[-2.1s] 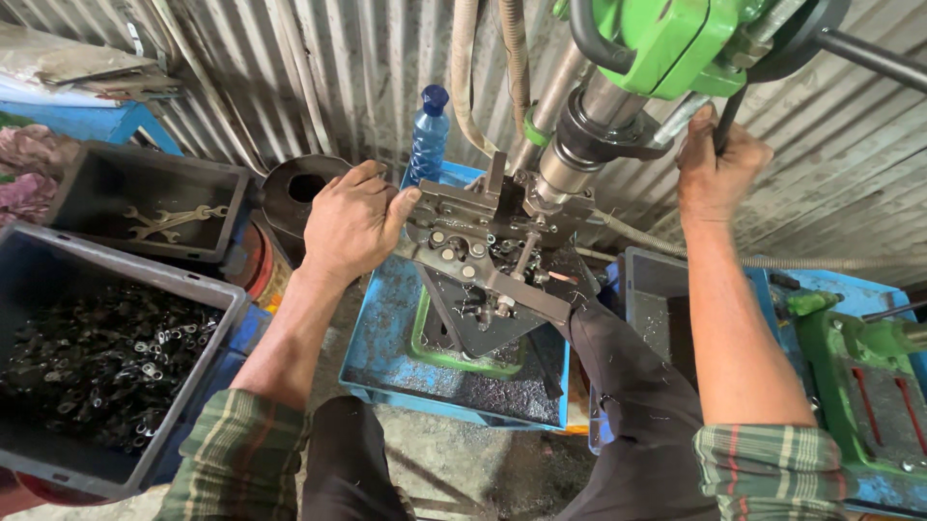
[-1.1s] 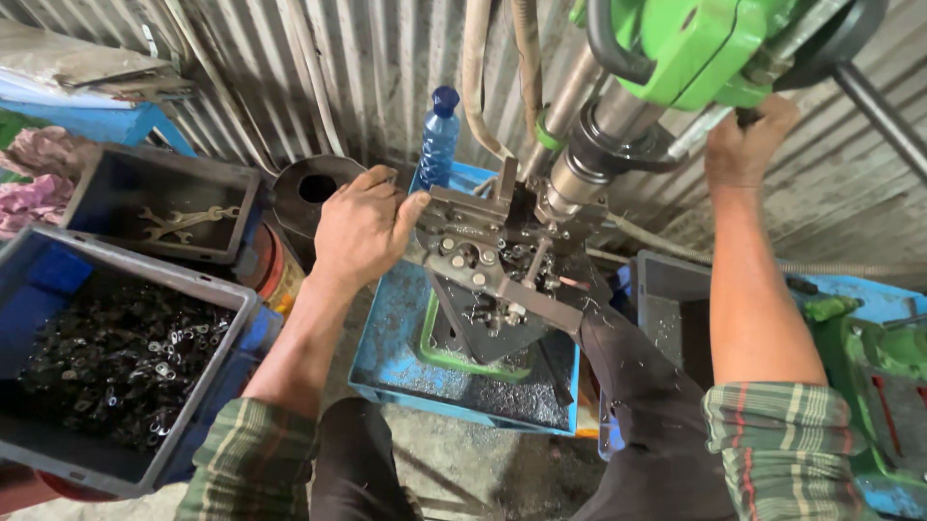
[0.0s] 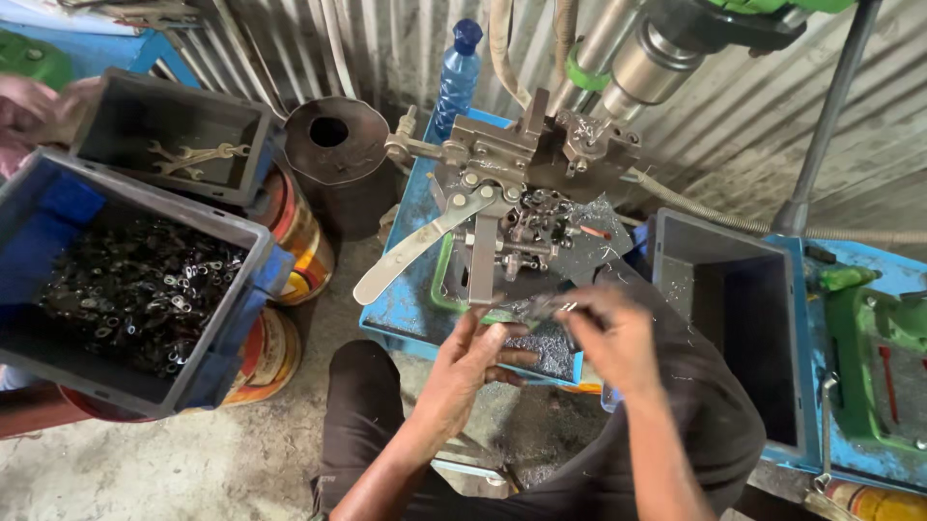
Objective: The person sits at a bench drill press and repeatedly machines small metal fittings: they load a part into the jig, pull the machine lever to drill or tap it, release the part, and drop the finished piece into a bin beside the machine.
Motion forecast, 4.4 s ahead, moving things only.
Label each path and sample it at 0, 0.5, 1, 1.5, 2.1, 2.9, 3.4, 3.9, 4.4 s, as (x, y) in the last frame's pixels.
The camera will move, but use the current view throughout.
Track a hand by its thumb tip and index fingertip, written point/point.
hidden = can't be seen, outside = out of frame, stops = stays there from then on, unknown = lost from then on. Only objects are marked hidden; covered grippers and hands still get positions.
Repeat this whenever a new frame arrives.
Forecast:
drill press feed handle: (829, 116) (829, 116) (829, 116) (829, 116) (829, 116) (829, 116) (829, 116) (829, 116) (793, 91)
steel toggle clamp lever: (414, 249) (414, 249) (436, 229) (448, 212) (452, 201) (459, 203) (457, 213) (460, 197) (452, 196)
small dark metal fitting: hidden hidden (557, 274) (559, 191) (563, 183) (569, 172) (566, 173) hidden hidden
left hand: (493, 328)/(504, 304) (98, 316)/(136, 293) (413, 235)/(393, 197) (438, 208)/(397, 163) (461, 168)/(443, 139) (469, 171)/(442, 140) (461, 182)/(411, 128) (463, 152)/(441, 139) (462, 144)/(440, 149)
right hand: (561, 315)/(560, 298) (518, 278)/(518, 255) (564, 290)/(570, 277) (586, 198)/(596, 189) (731, 202)/(716, 200) (592, 174)/(595, 177) (593, 176)/(603, 160) (689, 199)/(682, 201) (896, 179)/(918, 197)

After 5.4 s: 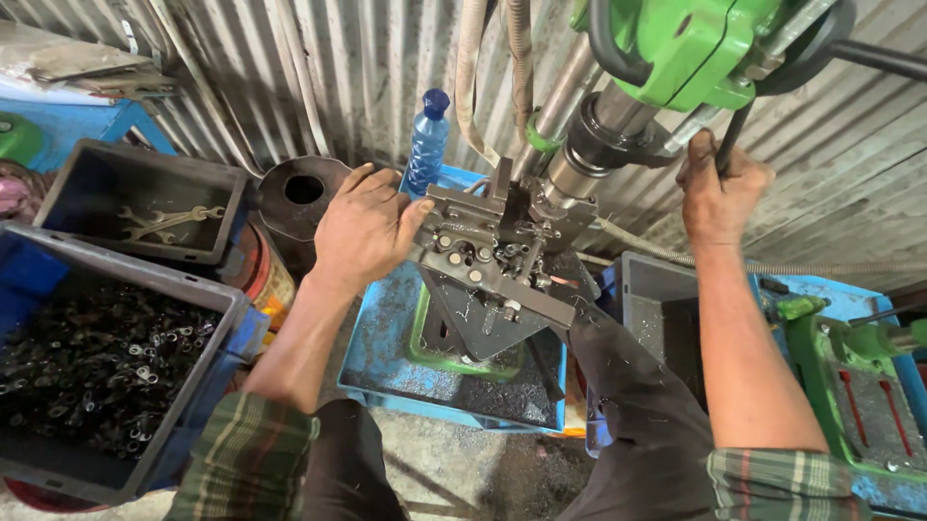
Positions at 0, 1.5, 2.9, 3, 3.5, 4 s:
drill press feed handle: (733, 133) (727, 129) (754, 179) stops
steel toggle clamp lever: (423, 256) (419, 256) (394, 300) stops
small dark metal fitting: hidden hidden (531, 228) (530, 246) (430, 377) hidden
left hand: (429, 205)/(405, 210) (424, 204)/(400, 214) (380, 352)/(408, 347) (425, 358)/(445, 353) (421, 375)/(432, 363) (181, 315)/(197, 301)
right hand: (700, 131)/(688, 170) (704, 125)/(689, 149) (555, 227)/(551, 227) (559, 239)/(556, 238) (495, 340)/(500, 332) (490, 308)/(503, 301)

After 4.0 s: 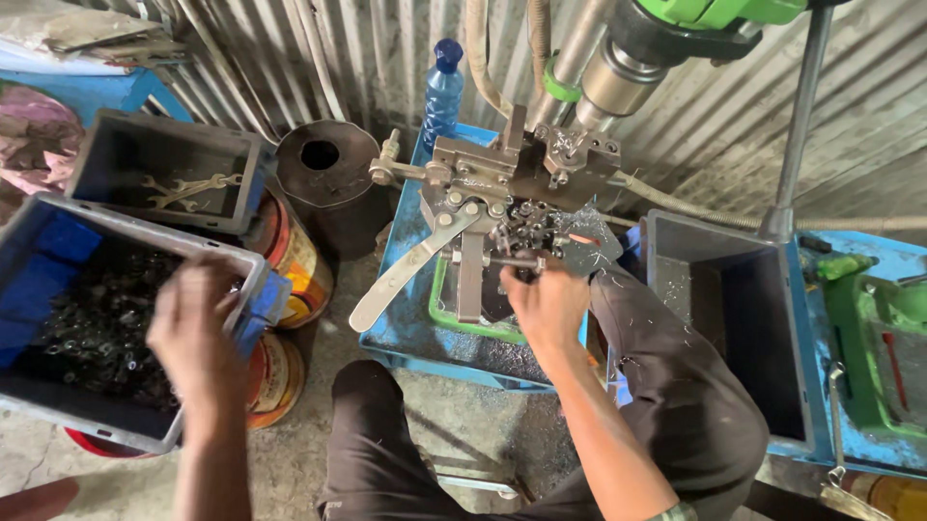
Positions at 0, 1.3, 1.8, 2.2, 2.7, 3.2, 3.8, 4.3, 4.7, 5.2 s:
drill press feed handle: (800, 119) (800, 119) (800, 119) (763, 63) (784, 68) (778, 67) (774, 63) stops
steel toggle clamp lever: (411, 262) (432, 229) (443, 214) (450, 216) (451, 213) (447, 215) stops
left hand: (206, 278)/(221, 265) (419, 211)/(379, 160) (450, 163)/(424, 170) (455, 161)/(427, 176) (458, 157)/(428, 177) (455, 159)/(428, 175) (450, 158)/(421, 178) stops
right hand: (508, 269)/(522, 261) (592, 197)/(589, 192) outside (851, 146)/(862, 181) (747, 72)/(723, 125) (743, 64)/(723, 115) (740, 59)/(725, 108) (742, 56)/(729, 100) (744, 52)/(725, 87) (745, 45)/(723, 86)

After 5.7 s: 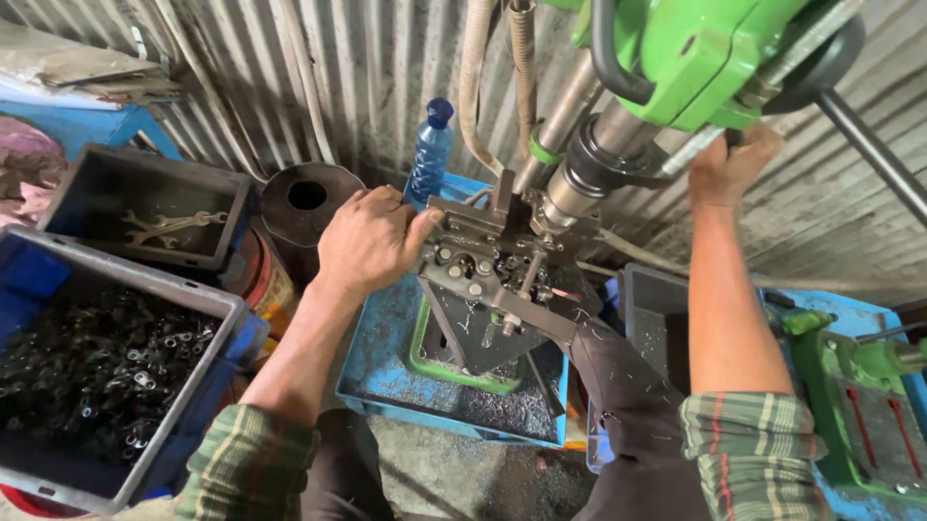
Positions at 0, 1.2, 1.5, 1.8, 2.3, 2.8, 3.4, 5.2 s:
drill press feed handle: (733, 137) (748, 195) (748, 195) (748, 195) (748, 195) (748, 195) (748, 195) hidden
steel toggle clamp lever: (429, 272) (388, 314) (388, 314) (388, 314) (416, 289) (418, 278) (417, 277) (440, 263)
small dark metal fitting: hidden (544, 289) (466, 403) hidden hidden hidden hidden hidden
left hand: (437, 214)/(407, 230) (405, 366)/(427, 360) (439, 406)/(455, 398) (107, 386)/(143, 371) (407, 308)/(383, 265) (406, 265)/(374, 223) (415, 248)/(383, 205) (457, 215)/(420, 226)
right hand: (722, 115)/(720, 131) (564, 288)/(554, 289) (490, 386)/(489, 380) (507, 331)/(527, 319) (552, 251)/(543, 268) (556, 239)/(552, 246) (562, 239)/(555, 236) unknown

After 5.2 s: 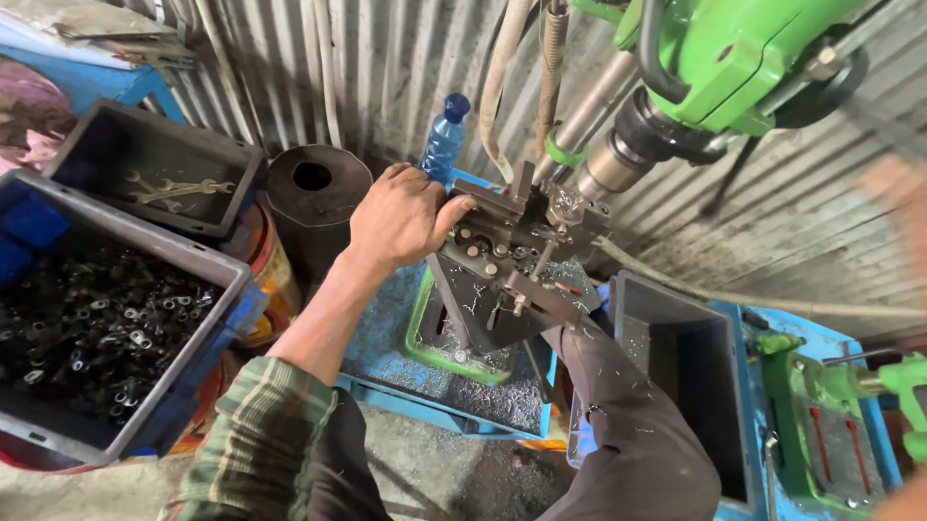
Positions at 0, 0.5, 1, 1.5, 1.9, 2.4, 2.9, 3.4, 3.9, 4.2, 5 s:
drill press feed handle: hidden (750, 166) (741, 165) (739, 164) (738, 162) (738, 158) (737, 157) (734, 152) (757, 176) (755, 208) (755, 208)
steel toggle clamp lever: (446, 249) (445, 248) (441, 251) (436, 252) (435, 254) (433, 252) (433, 253) (432, 253) (430, 257) (428, 273) (387, 292)
left hand: (469, 203)/(432, 211) (469, 199)/(433, 208) (463, 200)/(426, 212) (458, 201)/(420, 212) (456, 200)/(420, 212) (456, 201)/(419, 213) (455, 201)/(418, 214) (455, 202)/(419, 213) (448, 211)/(420, 191) (422, 281)/(382, 238) (394, 377)/(409, 372)

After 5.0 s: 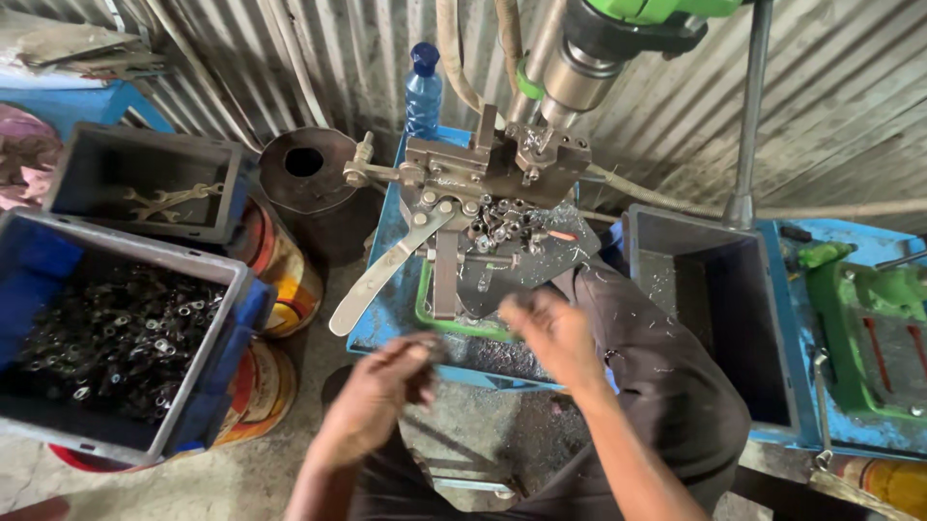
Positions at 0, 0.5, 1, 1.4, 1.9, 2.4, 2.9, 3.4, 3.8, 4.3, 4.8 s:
drill press feed handle: (752, 109) (752, 109) (752, 109) (752, 109) (752, 109) (752, 109) (730, 85) (760, 59) (750, 58) (749, 61) (742, 61)
steel toggle clamp lever: (387, 268) (387, 268) (433, 231) (429, 229) (432, 228) (441, 216) (443, 214) (447, 214) (440, 216) (434, 220) (430, 220)
small dark metal fitting: hidden hidden (531, 221) (520, 194) (531, 185) hidden hidden hidden hidden hidden hidden
left hand: (409, 348)/(425, 341) (115, 303)/(125, 293) (435, 225)/(398, 178) (420, 204)/(377, 159) (421, 197)/(381, 152) (445, 158)/(418, 161) (447, 154)/(421, 170) (451, 154)/(424, 170) (445, 155)/(417, 175) (441, 158)/(413, 176) (436, 157)/(411, 175)
right hand: (507, 312)/(511, 305) (520, 246)/(524, 219) (543, 234)/(546, 212) (547, 203)/(548, 184) (551, 193)/(557, 178) (676, 213)/(698, 211) (732, 89)/(831, 61) (717, 57)/(710, 107) (717, 50)/(703, 96) (720, 48)/(709, 89) (716, 42)/(708, 83)

